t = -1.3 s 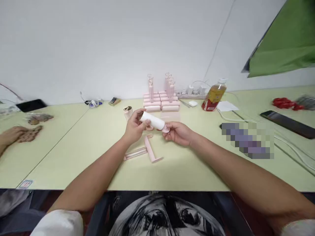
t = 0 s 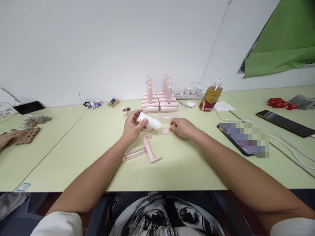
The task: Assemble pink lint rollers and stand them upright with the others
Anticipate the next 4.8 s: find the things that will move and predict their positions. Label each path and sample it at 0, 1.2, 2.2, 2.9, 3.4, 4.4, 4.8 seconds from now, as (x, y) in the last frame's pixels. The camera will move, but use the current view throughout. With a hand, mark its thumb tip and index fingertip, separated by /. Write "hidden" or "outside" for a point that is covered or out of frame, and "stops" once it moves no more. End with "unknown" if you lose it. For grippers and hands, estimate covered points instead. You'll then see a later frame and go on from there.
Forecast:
white adhesive paper roll: (150, 121) (186, 109) (184, 111) stops
pink roller head frame: (150, 150) (150, 150) (161, 132) (163, 135) (166, 130) (166, 126) (166, 125)
clear and pink roller handle: (134, 154) (134, 154) (151, 134) (152, 134) (153, 132) (150, 127) (150, 127)
left hand: (148, 119)/(143, 112) (148, 122)/(148, 121) (157, 140)/(155, 134) (158, 144)/(159, 137) (156, 136)/(148, 136) (154, 131)/(146, 132) (154, 130)/(146, 132)
right hand: (171, 128)/(171, 127) (181, 116)/(186, 111) (160, 129)/(157, 131) (161, 136)/(156, 136) (163, 129)/(161, 130) (171, 123)/(169, 122) (174, 133)/(174, 135)

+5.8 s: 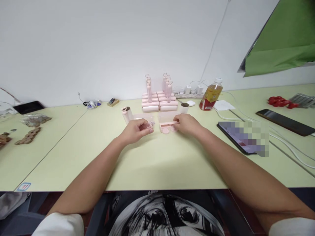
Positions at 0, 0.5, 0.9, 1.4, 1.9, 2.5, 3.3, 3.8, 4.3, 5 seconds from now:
clear and pink roller handle: (150, 126) (151, 126) (160, 129) (163, 132) (190, 105) (187, 113) (184, 109) (188, 112) stops
left hand: (153, 130)/(145, 131) (154, 132)/(147, 133) (157, 137)/(149, 137) (162, 139)/(164, 143) (161, 140)/(151, 134) (160, 134)/(157, 132) (159, 134)/(158, 131) (158, 135)/(157, 137) stops
right hand: (176, 125)/(174, 123) (162, 131)/(162, 129) (159, 130)/(163, 129) (159, 132)/(154, 132) (182, 112)/(187, 116) (183, 117)/(191, 111) (181, 107)/(182, 104) (191, 103)/(189, 99) (186, 106)/(186, 101) (183, 106)/(182, 107)

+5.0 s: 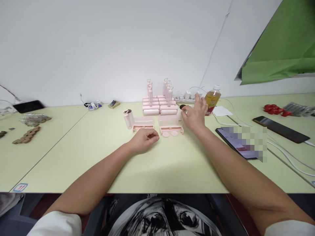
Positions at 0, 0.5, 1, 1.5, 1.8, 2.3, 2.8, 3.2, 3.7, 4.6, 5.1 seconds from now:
white adhesive paper roll: (182, 113) (154, 124) (153, 127) (154, 128) (157, 132) (157, 132) (156, 131) (155, 132) (154, 131) (150, 135) (148, 129)
round pink end cap: (166, 134) (165, 134) (164, 133) (165, 127) (167, 120) (164, 124) (164, 124) (162, 125) (159, 126) hidden hidden
round pink end cap: (174, 134) hidden hidden hidden hidden hidden hidden hidden hidden (170, 138) (165, 142)
left hand: (158, 138)/(157, 140) (150, 121)/(157, 130) (158, 132)/(153, 127) (160, 134)/(155, 127) (161, 139)/(157, 132) (161, 140)/(157, 133) (161, 139)/(157, 133) (161, 138)/(156, 133) (161, 137)/(156, 131) (155, 128)/(148, 124) (149, 120)/(140, 120)
right hand: (183, 111)/(182, 111) (163, 136)/(160, 140) (167, 134)/(169, 138) (166, 128)/(168, 132) (168, 122)/(167, 120) (164, 127)/(168, 127) (165, 128)/(169, 130) (163, 131)/(166, 132) (165, 133)/(164, 125) (170, 141)/(168, 140) (165, 144)/(168, 143)

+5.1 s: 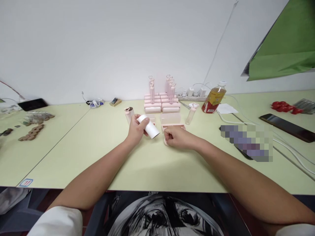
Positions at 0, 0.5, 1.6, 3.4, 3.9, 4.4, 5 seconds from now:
white adhesive paper roll: (149, 127) (149, 127) (150, 123) (155, 132) stops
round pink end cap: (166, 140) (163, 143) (162, 127) hidden hidden hidden hidden
left hand: (150, 117)/(141, 118) (150, 118)/(143, 118) (150, 116)/(143, 114) (162, 135)/(158, 119) (161, 135)/(156, 120) (162, 139)/(158, 121) (161, 135)/(156, 120)
right hand: (167, 142)/(170, 141) (164, 146)/(163, 146) (159, 130)/(165, 130) (174, 131)/(178, 131) (195, 127)/(198, 126) (184, 133)/(186, 133) (179, 133)/(178, 128)

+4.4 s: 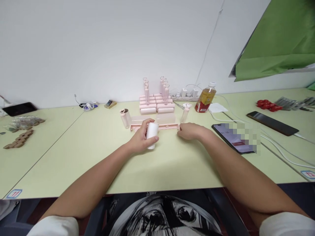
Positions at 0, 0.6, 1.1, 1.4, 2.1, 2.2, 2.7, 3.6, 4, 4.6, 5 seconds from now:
white adhesive paper roll: (152, 134) (151, 134) (144, 126) (144, 127) (149, 131) (149, 131) (150, 132) (152, 136) stops
pink roller head frame: (168, 127) (166, 126) (164, 122) (164, 131) (157, 143) (157, 143) (158, 144) (159, 144) (157, 145) (154, 148) (151, 149)
left hand: (158, 139)/(154, 122) (157, 136)/(152, 121) (148, 123)/(144, 115) (148, 123)/(144, 116) (155, 128)/(151, 119) (155, 128)/(150, 119) (156, 130)/(151, 119) (159, 135)/(157, 126) (157, 139)/(160, 126) (158, 142)/(163, 131) (158, 141)/(162, 133)
right hand: (180, 133)/(181, 132) (175, 133)/(174, 128) (177, 125)/(173, 122) (176, 126)/(171, 125) (163, 133)/(161, 130) (163, 133)/(162, 129) (162, 131)/(162, 126) (159, 127)/(165, 127) (160, 126)/(163, 130) (158, 132)/(161, 132) (158, 132)/(163, 131)

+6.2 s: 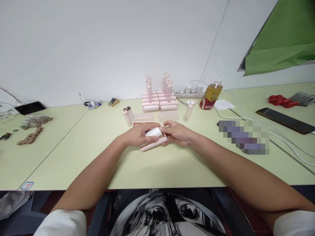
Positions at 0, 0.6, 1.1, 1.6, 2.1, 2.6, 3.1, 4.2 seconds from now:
white adhesive paper roll: (154, 134) (153, 132) (153, 134) (151, 130) (152, 130) (149, 126) (145, 122) (144, 126)
pink roller head frame: (155, 143) (154, 141) (152, 143) (156, 134) (157, 134) (154, 129) (151, 123) (150, 127)
clear and pink roller handle: (188, 111) (188, 111) (188, 111) (188, 103) (188, 111) (189, 111) (189, 111) (159, 130)
left hand: (158, 139)/(163, 130) (157, 136)/(159, 123) (157, 139)/(160, 126) (155, 130)/(154, 117) (155, 129)/(154, 118) (152, 121)/(152, 115) (145, 115)/(146, 113) (145, 117)/(149, 113)
right hand: (157, 128)/(163, 126) (155, 136)/(158, 136) (155, 138)/(157, 139) (181, 108)/(183, 108) (191, 101)/(191, 103) (200, 103)/(202, 100) (195, 109)/(195, 105) (164, 138)/(170, 138)

